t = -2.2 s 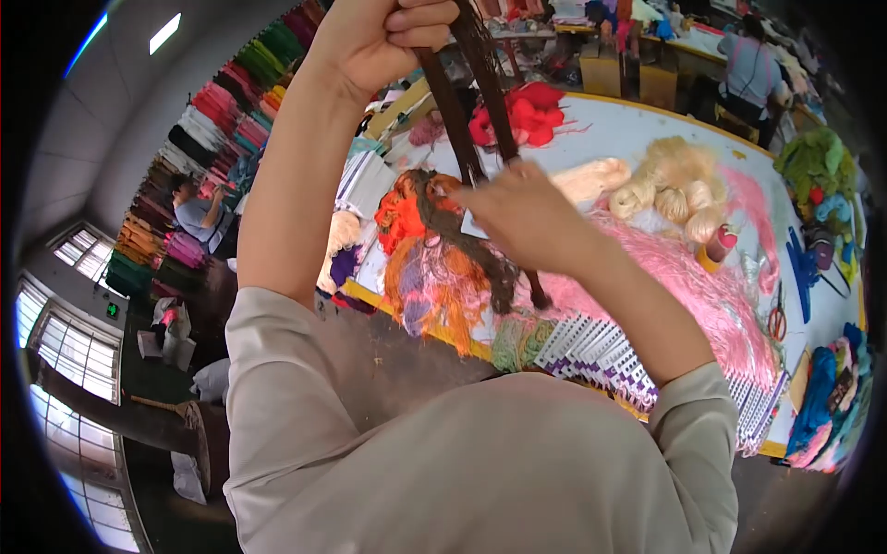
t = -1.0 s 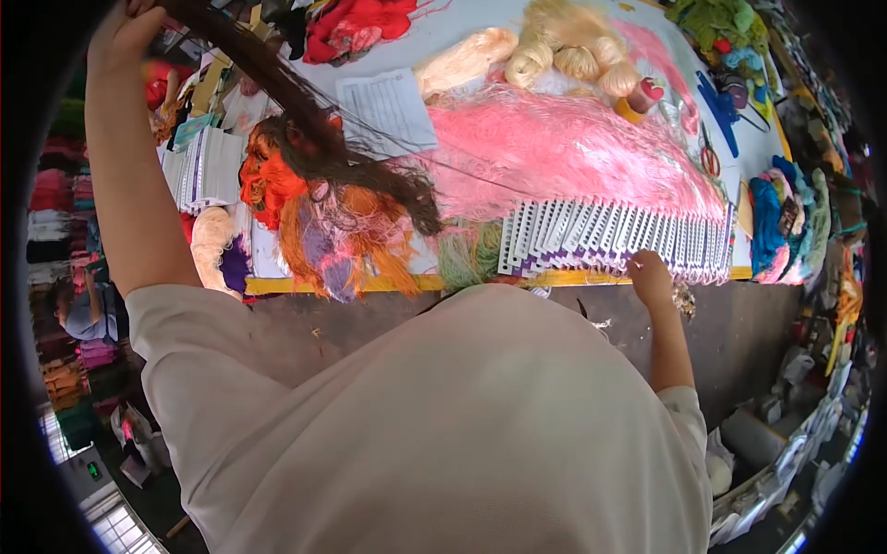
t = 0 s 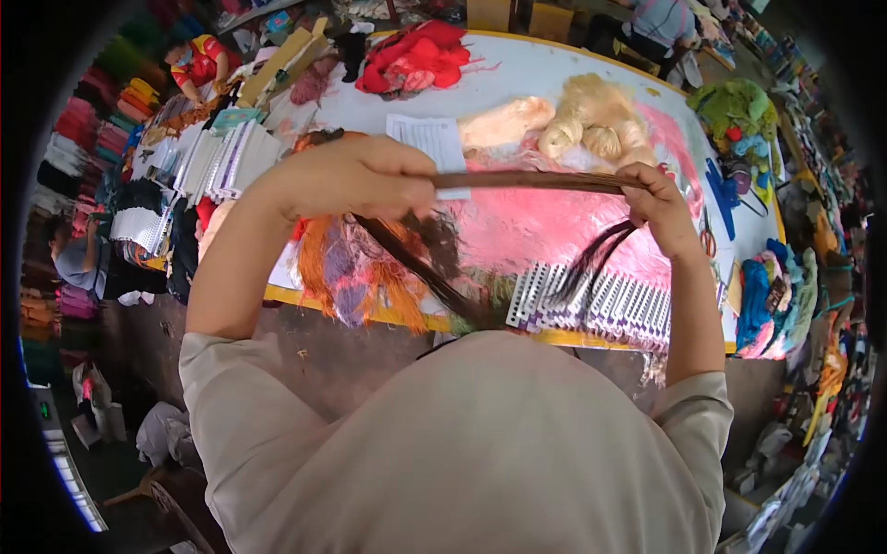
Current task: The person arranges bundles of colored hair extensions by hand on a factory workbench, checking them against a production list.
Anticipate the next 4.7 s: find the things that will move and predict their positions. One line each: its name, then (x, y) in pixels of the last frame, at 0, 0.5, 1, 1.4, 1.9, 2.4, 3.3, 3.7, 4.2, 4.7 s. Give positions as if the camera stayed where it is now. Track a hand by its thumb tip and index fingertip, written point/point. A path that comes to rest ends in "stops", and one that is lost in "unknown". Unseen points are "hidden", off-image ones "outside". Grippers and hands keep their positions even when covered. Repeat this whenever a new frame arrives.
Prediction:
dark brown thread bundle: (478, 181) (442, 117) (433, 220) (467, 237) (407, 240) (444, 256) (463, 263) (470, 249) (445, 231) (485, 217)
left hand: (424, 206)/(420, 215) (256, 65)/(262, 72) (425, 168)/(463, 183) (466, 198)/(507, 208) (348, 205)/(350, 198) (515, 264)/(518, 268) (523, 268)/(521, 270) (525, 256)/(529, 259) (431, 202)/(431, 211) (480, 186)/(510, 193)
right hand: (626, 187)/(617, 181) (645, 241)/(640, 252) (552, 257)/(548, 256) (487, 238)/(488, 234) (666, 267)/(666, 273) (568, 271)/(569, 269) (532, 269)/(534, 271) (533, 270)/(533, 271) (527, 282)/(532, 276) (523, 228)/(523, 222)

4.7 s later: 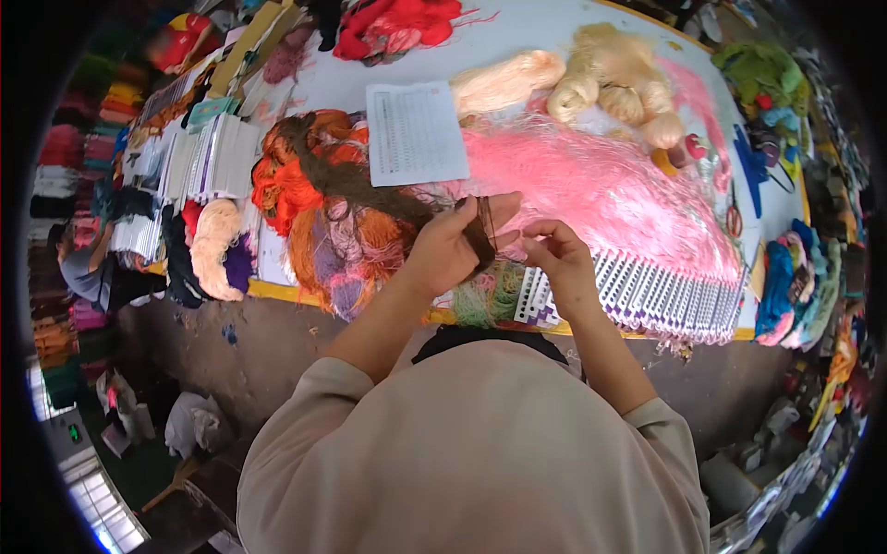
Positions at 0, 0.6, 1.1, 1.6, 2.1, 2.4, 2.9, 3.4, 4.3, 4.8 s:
dark brown thread bundle: (478, 235) (511, 252) (536, 245) (547, 242) (416, 240) (459, 248) (480, 248) (482, 246) (434, 223) (524, 242)
left hand: (469, 195)/(510, 199) (528, 237)/(548, 238) (556, 236)/(569, 242) (574, 242)/(580, 241) (326, 202)/(335, 193) (524, 262)/(524, 266) (548, 258)/(547, 264) (532, 247)/(532, 250) (375, 186)/(390, 191) (535, 218)/(563, 220)
right hand: (528, 243)/(528, 233) (543, 266)/(544, 267) (574, 263)/(571, 257) (583, 253)/(580, 249) (764, 327)/(761, 323) (605, 258)/(605, 256) (557, 256)/(558, 256) (561, 256)/(558, 255) (548, 275)/(554, 264) (538, 248)/(539, 242)

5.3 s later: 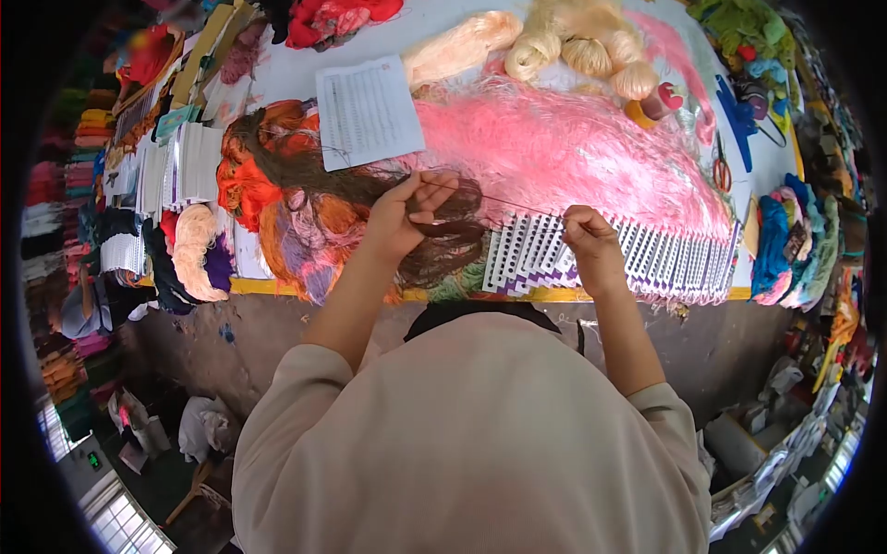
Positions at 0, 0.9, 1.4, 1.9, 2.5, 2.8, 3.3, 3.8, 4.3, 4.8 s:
dark brown thread bundle: (446, 219) (389, 206) (447, 210) (449, 207) (441, 196) (391, 194) (436, 236) (378, 228) (401, 206) (464, 211)
left hand: (416, 174)/(429, 177) (289, 168)/(300, 167) (520, 223)/(514, 226) (512, 212)/(507, 215) (485, 205)/(479, 216) (319, 154)/(339, 162) (422, 173)/(447, 177) (301, 182)/(316, 187) (466, 207)/(475, 212) (542, 218)/(537, 223)
right hand: (569, 224)/(571, 222) (749, 264)/(750, 272) (535, 218)/(536, 214) (537, 217)/(538, 217) (529, 234)/(531, 221) (524, 233)/(529, 223) (471, 222)/(464, 222) (712, 257)/(710, 250) (684, 230)/(681, 229) (553, 214)/(553, 211)

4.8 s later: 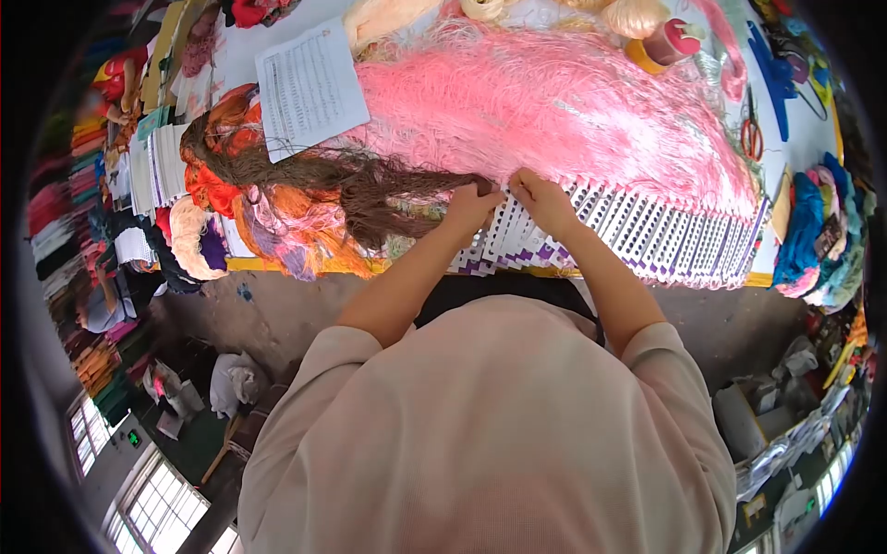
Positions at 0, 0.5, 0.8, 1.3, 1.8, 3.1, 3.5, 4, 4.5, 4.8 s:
dark brown thread bundle: (409, 191) (404, 189) (409, 191) (335, 185) (390, 229) (409, 188) (416, 187) (416, 185) (394, 181) (340, 187)
left hand: (503, 193)/(498, 198) (486, 186)/(486, 190) (501, 199)/(508, 201) (262, 155)/(279, 157) (374, 177)/(428, 166) (511, 194)/(506, 196) (515, 193)/(511, 197) (507, 185)/(513, 184) (387, 149)/(385, 159) (283, 158)/(300, 157)
right hand: (515, 188)/(517, 184) (517, 189)/(516, 185) (511, 198)/(514, 189) (507, 212)/(510, 197) (443, 198)/(442, 184) (532, 186)/(533, 184) (527, 188)/(530, 188) (527, 196)/(527, 193) (517, 209)/(526, 196) (497, 202)/(505, 192)

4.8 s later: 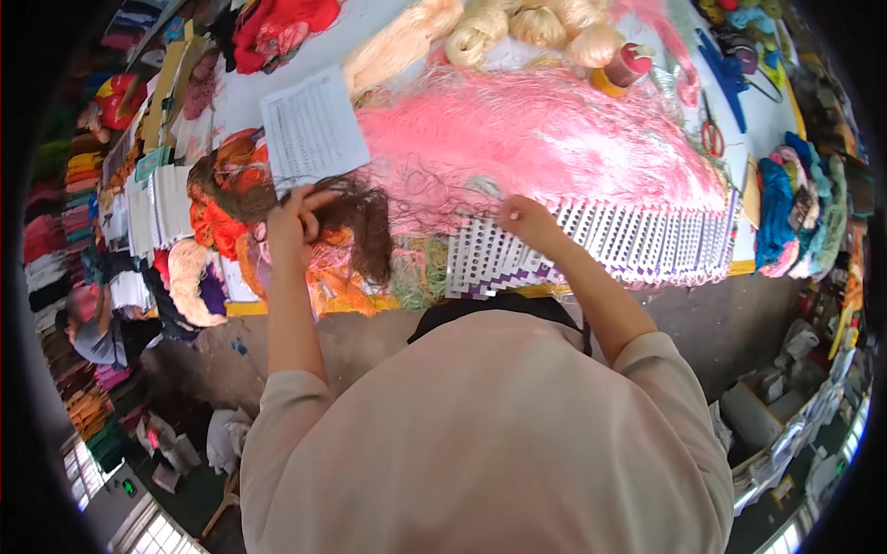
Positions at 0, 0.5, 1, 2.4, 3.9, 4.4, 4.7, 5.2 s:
dark brown thread bundle: (353, 215) (390, 245) (398, 238) (415, 197) (421, 187) (404, 202) (400, 213) (470, 212)
left hand: (302, 186)/(316, 187) (435, 235)/(447, 240) (418, 227)/(428, 233) (423, 155)/(418, 166) (432, 181)/(426, 171) (474, 225)/(462, 232) (474, 220)/(476, 233) (482, 185)/(517, 186)

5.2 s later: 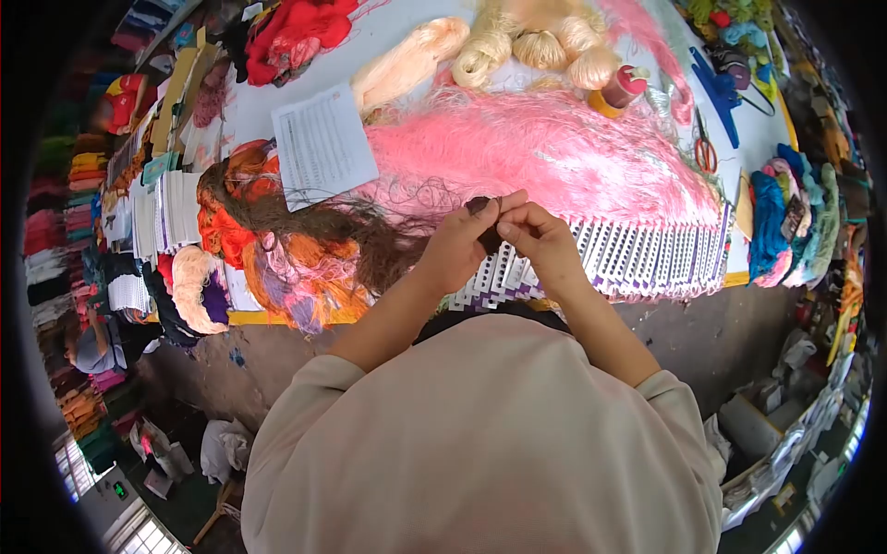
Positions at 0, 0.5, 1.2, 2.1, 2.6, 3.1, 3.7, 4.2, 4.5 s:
dark brown thread bundle: (478, 224) (483, 227) (480, 215) (418, 222) (440, 224) (440, 223) (439, 225) (391, 201) (395, 221)
left hand: (490, 200)/(521, 201) (504, 210)/(527, 210) (499, 209)/(514, 221) (483, 221)/(487, 226) (523, 228)/(519, 232) (520, 226)/(517, 229) (524, 245)/(529, 245) (336, 162)/(344, 168) (391, 173)/(411, 183)
right hand: (503, 227)/(502, 222) (530, 228)/(526, 228) (554, 215)/(550, 218) (628, 221)/(626, 219) (532, 226)/(533, 224) (534, 223)/(535, 220) (526, 234)/(526, 226) (533, 243)/(533, 225) (528, 242)/(529, 219)

